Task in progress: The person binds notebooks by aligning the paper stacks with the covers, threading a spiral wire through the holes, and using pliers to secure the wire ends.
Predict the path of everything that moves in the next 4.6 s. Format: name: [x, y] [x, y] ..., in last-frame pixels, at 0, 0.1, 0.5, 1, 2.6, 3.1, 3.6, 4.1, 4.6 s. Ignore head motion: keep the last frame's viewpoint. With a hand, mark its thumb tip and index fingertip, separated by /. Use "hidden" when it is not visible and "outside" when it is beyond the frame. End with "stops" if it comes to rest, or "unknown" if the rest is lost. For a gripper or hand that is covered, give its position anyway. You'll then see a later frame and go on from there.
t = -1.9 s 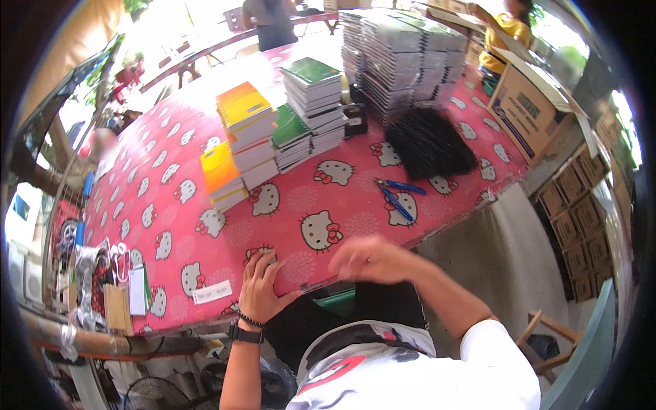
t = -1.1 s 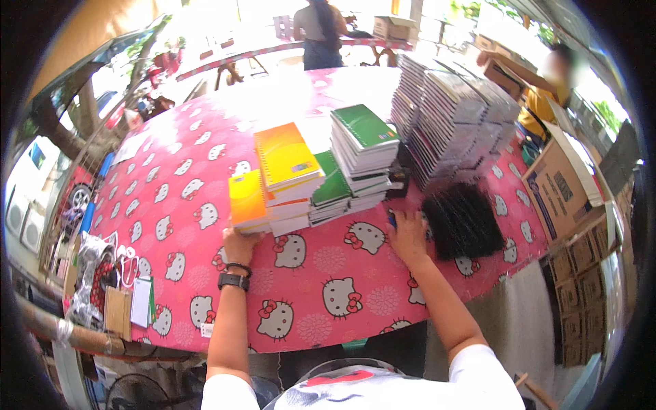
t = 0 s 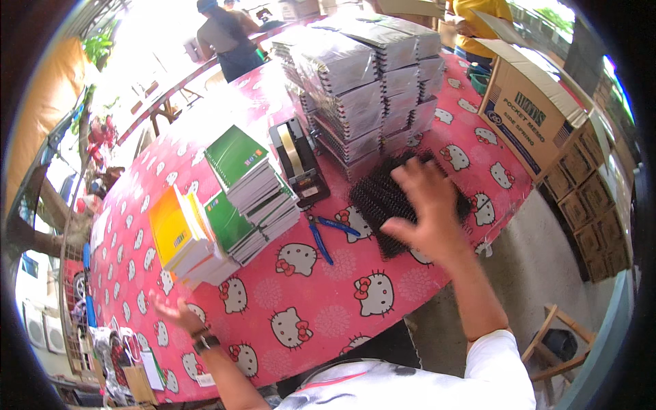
small black pouch: hidden hidden hidden hidden hidden hidden [151, 328] [303, 273] [326, 263]
stack of plastic-wrapped notebooks: [359, 90] [359, 90] [359, 90] [359, 90] [359, 90] [359, 90] [359, 90] [359, 90] [385, 64]
left hand: [174, 288]/[161, 283] [201, 297]/[186, 287] [384, 281]/[387, 262] [382, 282]/[385, 266] [177, 337]/[170, 330] [138, 345]/[134, 341] [158, 341]/[150, 341] [322, 303]/[324, 286] [345, 295]/[353, 281]
right hand: [391, 222]/[398, 171] [450, 163]/[456, 147] [409, 174]/[419, 161] [448, 168]/[448, 161] [315, 304]/[310, 301] [277, 336]/[273, 332] [273, 336]/[267, 330] [378, 244]/[374, 237] [356, 135]/[348, 126]

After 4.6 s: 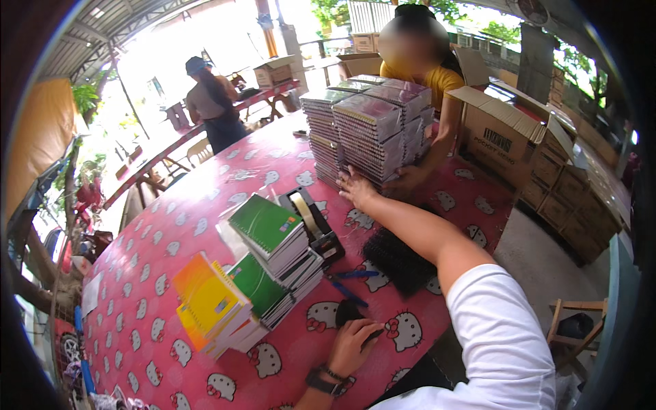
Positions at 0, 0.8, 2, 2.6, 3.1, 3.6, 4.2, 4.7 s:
bundle of black spiral wires: [402, 256] [402, 256] [483, 192] stops
small black pouch: [351, 316] [352, 319] [351, 321] [353, 318] [351, 315] [332, 330] [334, 333] [351, 313]
stack of plastic-wrapped notebooks: [369, 131] [403, 116] [429, 109] stops
green plastic stool: hidden hidden hidden hidden [374, 390] hidden hidden [407, 367]
left hand: [373, 340]/[380, 325] [376, 344]/[381, 331] [366, 340]/[371, 325] [368, 337]/[374, 320] [367, 331]/[371, 309] [356, 355]/[344, 331] [360, 360]/[348, 337] [368, 331]/[365, 317]
right hand: [350, 200]/[342, 192] [387, 171]/[376, 159] [460, 211]/[448, 200] [473, 245]/[473, 225] [394, 378]/[386, 375] [375, 365]/[371, 359] [395, 355]/[390, 346] [441, 369]/[430, 362]

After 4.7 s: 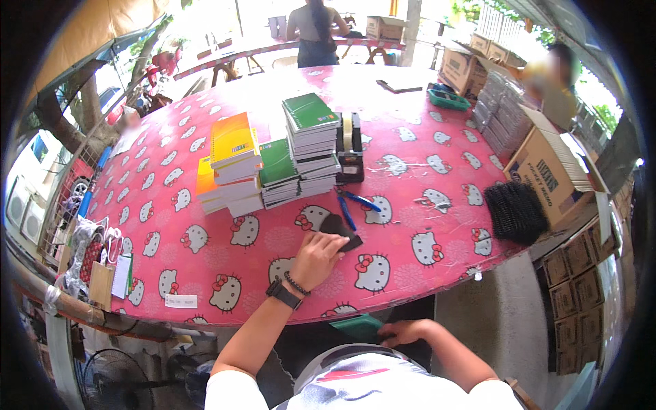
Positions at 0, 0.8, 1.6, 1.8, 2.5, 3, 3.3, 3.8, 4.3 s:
blue-handled pliers: [352, 204] [352, 204] [352, 204] [352, 204] [352, 204] [352, 204] [352, 204] [352, 204] [400, 210]
small black pouch: [339, 233] [352, 245] stops
black tape dispenser: [350, 147] [348, 142] [466, 150] [462, 146] stops
piles of yellow and green unbound notebooks: [272, 159] [272, 159] [272, 159] [272, 159] [261, 160] [310, 146] [336, 143] stops
batch of green unbound notebooks: [311, 120] [311, 120] [311, 120] [311, 120] [301, 125] [355, 116] [385, 113] stops
left hand: [343, 258]/[348, 242] [352, 270]/[358, 255] [224, 238]/[213, 226] [178, 213]/[183, 206] [199, 201]/[205, 200] [236, 171]/[245, 168] [271, 163]/[275, 161] [242, 184]/[231, 182] [239, 182]/[238, 176]
right hand: [383, 346]/[379, 335] [337, 173]/[359, 157] [471, 161]/[487, 153] [420, 153]/[424, 145] [342, 146]/[323, 158] [380, 149]/[368, 151] [410, 150]/[395, 151] [386, 204]/[393, 187] [418, 215]/[418, 202]

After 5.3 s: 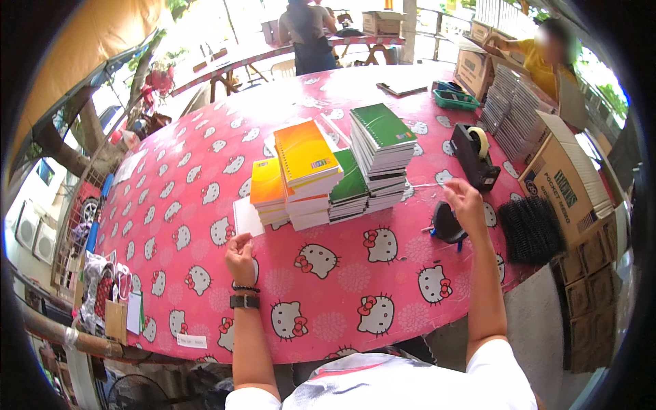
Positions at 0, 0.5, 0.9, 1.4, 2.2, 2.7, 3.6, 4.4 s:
batch of green unbound notebooks: [382, 134] [382, 134] [382, 134] [382, 139] [404, 153] [404, 237] [347, 274] [335, 273]
left hand: [249, 241]/[248, 234] [263, 248]/[263, 240] [382, 216]/[351, 184] [360, 151]/[363, 154] [357, 170]/[367, 165] [355, 270]/[377, 263] [314, 318]/[340, 287] [322, 327]/[325, 309]
right hand: [445, 192]/[445, 185] [420, 145]/[412, 147] [395, 180]/[403, 164] [388, 182]/[392, 170] [418, 168]/[418, 164] [414, 251]/[415, 234] [414, 169]/[420, 166] [354, 278]/[350, 254]

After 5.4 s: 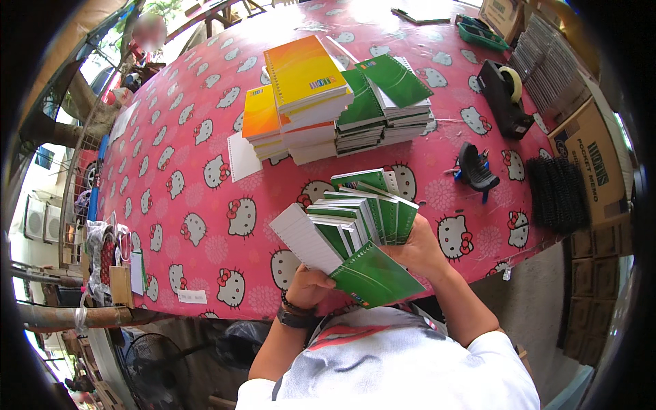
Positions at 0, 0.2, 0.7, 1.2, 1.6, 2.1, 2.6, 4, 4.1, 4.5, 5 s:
batch of green unbound notebooks: [354, 228] [354, 228] [358, 233] [357, 233] [408, 193] [384, 188] [366, 187] [354, 189] [355, 189] [361, 173] [352, 175]
single green unbound notebook: hidden hidden hidden hidden hidden hidden hidden hidden hidden [369, 199] [361, 213]
left hand: [326, 286]/[338, 250] [331, 285]/[339, 246] [334, 273]/[333, 251] [323, 273]/[322, 250] [296, 273]/[291, 236] [327, 246]/[334, 205] [277, 249]/[281, 218] [329, 256]/[325, 213] [329, 250]/[316, 208] [343, 203]/[303, 169] [344, 211]/[302, 165]
right hand: [369, 249]/[370, 216] [367, 249]/[370, 217] [373, 249]/[379, 218] [380, 241]/[385, 215] [415, 215]/[422, 171] [394, 208]/[384, 162] [391, 211]/[369, 165] [354, 238]/[358, 186] [356, 238]/[360, 189] [383, 189]/[416, 138] [367, 194]/[401, 124]

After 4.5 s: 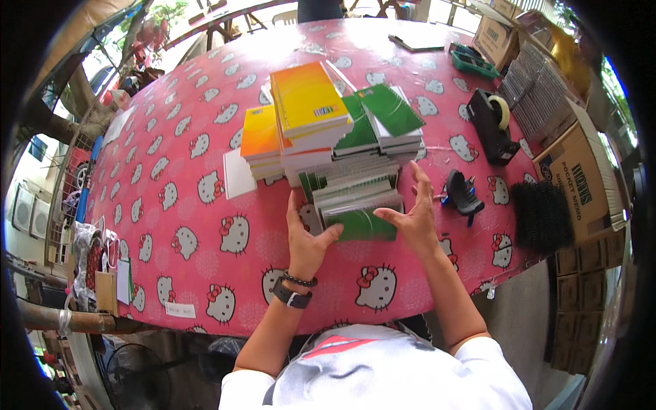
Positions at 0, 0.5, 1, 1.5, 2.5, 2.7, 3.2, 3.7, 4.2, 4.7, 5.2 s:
single green unbound notebook: [361, 222] [353, 235] [356, 225] [348, 230] [348, 230] [348, 230] [348, 230] [348, 230] [345, 229] [343, 265] [344, 282]
green plastic stool: hidden hidden hidden hidden [344, 325] [344, 325] [344, 325] [359, 315] [371, 307] [358, 335] [358, 335]
left hand: [336, 225]/[298, 191] [336, 233]/[297, 186] [349, 232]/[312, 196] [282, 240]/[256, 210] [332, 301]/[324, 282] [326, 285]/[317, 269] [280, 306]/[263, 290] [346, 298]/[331, 276] [375, 311]/[360, 296] [322, 283]/[293, 255] [321, 277]/[311, 269]
right hand: [374, 213]/[408, 165] [359, 218]/[395, 152] [360, 230]/[328, 193] [366, 258]/[358, 250] [359, 255]/[362, 238] [354, 249]/[358, 228] [336, 259]/[332, 236] [346, 258]/[345, 243] [377, 221]/[378, 206] [370, 255]/[376, 245] [362, 281]/[367, 267]

